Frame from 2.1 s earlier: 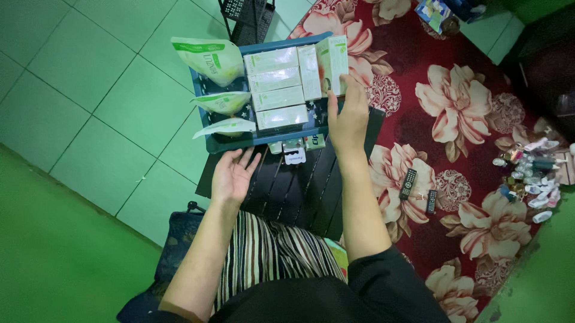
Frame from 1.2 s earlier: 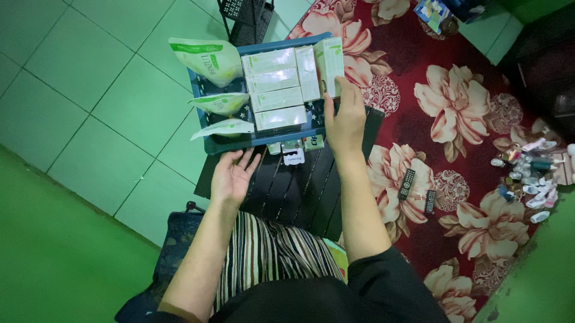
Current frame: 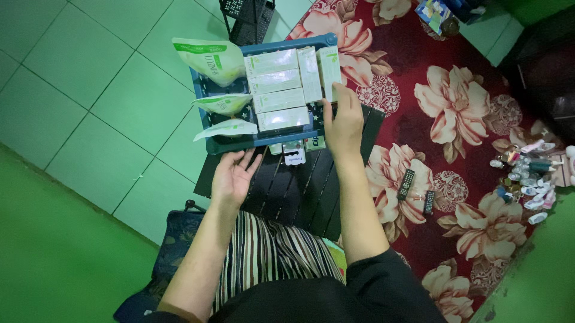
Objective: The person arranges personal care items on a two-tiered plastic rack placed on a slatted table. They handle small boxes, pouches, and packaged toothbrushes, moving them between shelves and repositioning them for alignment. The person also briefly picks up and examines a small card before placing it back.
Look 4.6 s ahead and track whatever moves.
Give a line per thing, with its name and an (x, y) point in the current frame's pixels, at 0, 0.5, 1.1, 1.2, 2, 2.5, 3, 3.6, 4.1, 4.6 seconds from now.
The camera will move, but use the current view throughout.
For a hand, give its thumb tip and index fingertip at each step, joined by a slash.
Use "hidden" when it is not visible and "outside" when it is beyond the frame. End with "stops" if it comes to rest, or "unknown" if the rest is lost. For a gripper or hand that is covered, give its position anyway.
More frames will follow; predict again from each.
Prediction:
right hand: (326, 100)/(336, 83) (330, 108)/(342, 73) (335, 103)/(336, 68) (334, 103)/(336, 67) (332, 112)/(315, 47) (333, 101)/(311, 45) (330, 111)/(315, 44) (323, 102)/(311, 47) (324, 110)/(315, 38) (321, 103)/(312, 46)

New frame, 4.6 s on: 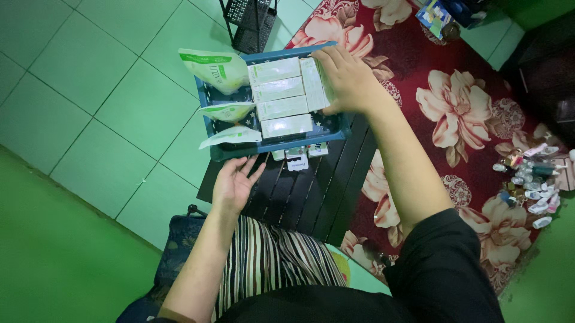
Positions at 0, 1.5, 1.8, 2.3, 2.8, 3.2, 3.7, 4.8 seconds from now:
left hand: (241, 160)/(241, 161) (239, 170)/(239, 160) (196, 177)/(187, 169) (209, 157)/(197, 135) (208, 154)/(194, 130) (213, 161)/(203, 141) (220, 178)/(209, 157) (201, 121)/(197, 97)
right hand: (324, 110)/(315, 54) (331, 122)/(337, 50) (348, 136)/(375, 93) (327, 133)/(343, 107) (325, 129)/(340, 104) (324, 138)/(337, 117) (325, 144)/(333, 126) (342, 102)/(354, 84)

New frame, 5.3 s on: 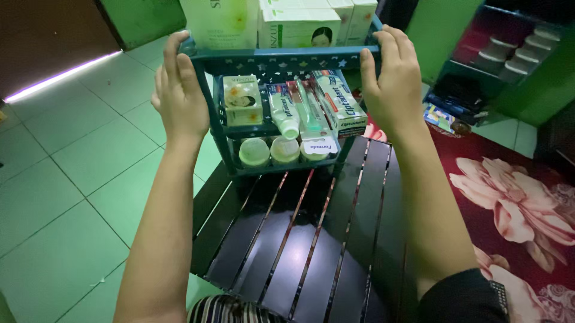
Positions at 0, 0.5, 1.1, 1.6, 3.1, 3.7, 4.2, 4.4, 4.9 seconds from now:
Ciptadent toothpaste tube: (283, 110) (283, 110) (283, 110) (283, 110) (283, 110) (283, 110) (283, 110) (268, 97) (267, 95)
left hand: (184, 60)/(186, 35) (176, 36)/(173, 5) (176, 43)/(175, 13) (183, 98)/(173, 64) (243, 164)/(220, 143) stops
right hand: (366, 53)/(378, 34) (366, 35)/(377, 10) (361, 38)/(375, 16) (364, 55)/(377, 25) (238, 131)/(237, 112) (278, 193)/(276, 176) (271, 124)/(278, 97) (283, 117)/(282, 97) (266, 121)/(271, 103)

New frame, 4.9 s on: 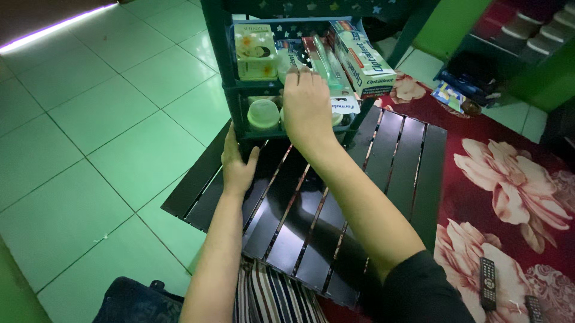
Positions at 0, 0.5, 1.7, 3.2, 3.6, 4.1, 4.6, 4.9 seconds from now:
Ciptadent toothpaste tube: (290, 60) (296, 73) stops
Ciptadent toothpaste box: (362, 59) (362, 59) (358, 59) (352, 58) (351, 57) (356, 60) stops
left hand: (256, 148)/(232, 121) (258, 149)/(233, 122) (273, 162)/(236, 137) (291, 190)/(283, 161) stops
right hand: (285, 94)/(291, 73) (340, 110)/(335, 85) (363, 108)/(377, 72) (357, 97)/(383, 67) (355, 95)/(378, 65) (363, 141)/(367, 143) (315, 123)/(328, 100) (321, 110)/(321, 99)

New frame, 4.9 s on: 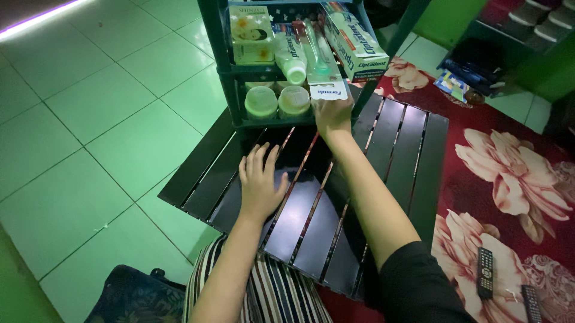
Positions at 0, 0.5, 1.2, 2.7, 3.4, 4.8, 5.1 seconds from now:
Formula toothbrush and tongue cleaner packs: (321, 59) (321, 59) (321, 59) (321, 59) (320, 58) (266, 94) (264, 95)
left hand: (285, 174)/(275, 146) (285, 175)/(275, 146) (284, 174)/(274, 147) (281, 168)/(272, 167) (281, 168)/(271, 167) (274, 143)/(268, 112) (275, 147)/(266, 114)
right hand: (318, 95)/(318, 84) (321, 94)/(324, 80) (321, 110)/(325, 92) (357, 71)/(387, 43) (319, 115)/(327, 75) (315, 100)/(316, 58) (281, 85)/(288, 49)

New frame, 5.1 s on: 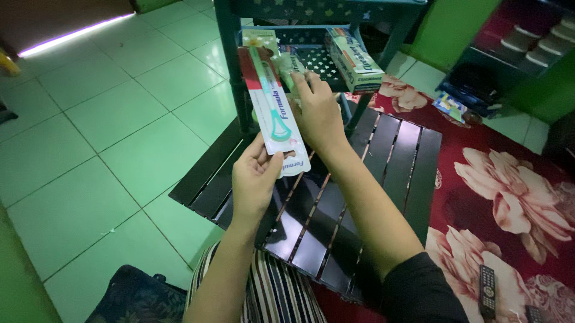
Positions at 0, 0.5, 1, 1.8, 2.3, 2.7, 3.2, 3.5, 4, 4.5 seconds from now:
Ciptadent toothpaste tube: (291, 69) (294, 70) (316, 77) (326, 81) (327, 78) (327, 78) (329, 76) (327, 78) stops
Formula toothbrush and tongue cleaner packs: (273, 109) (273, 111) (283, 111) (288, 119) (302, 103) (305, 93) (302, 82) (299, 81) stops
left hand: (281, 154)/(274, 125) (283, 156)/(275, 128) (287, 158)/(281, 129) (292, 167)/(285, 138) (301, 145)/(297, 116) (305, 114)/(310, 101) (302, 108)/(287, 90) (294, 104)/(290, 93) stops
right hand: (288, 101)/(295, 72) (299, 92)/(302, 76) (320, 94)/(326, 76) (325, 96)/(333, 78) (341, 108)/(343, 87) (359, 111)/(371, 96) (326, 120)/(323, 93) (330, 122)/(321, 91) (327, 120)/(317, 92) (332, 124)/(316, 96)

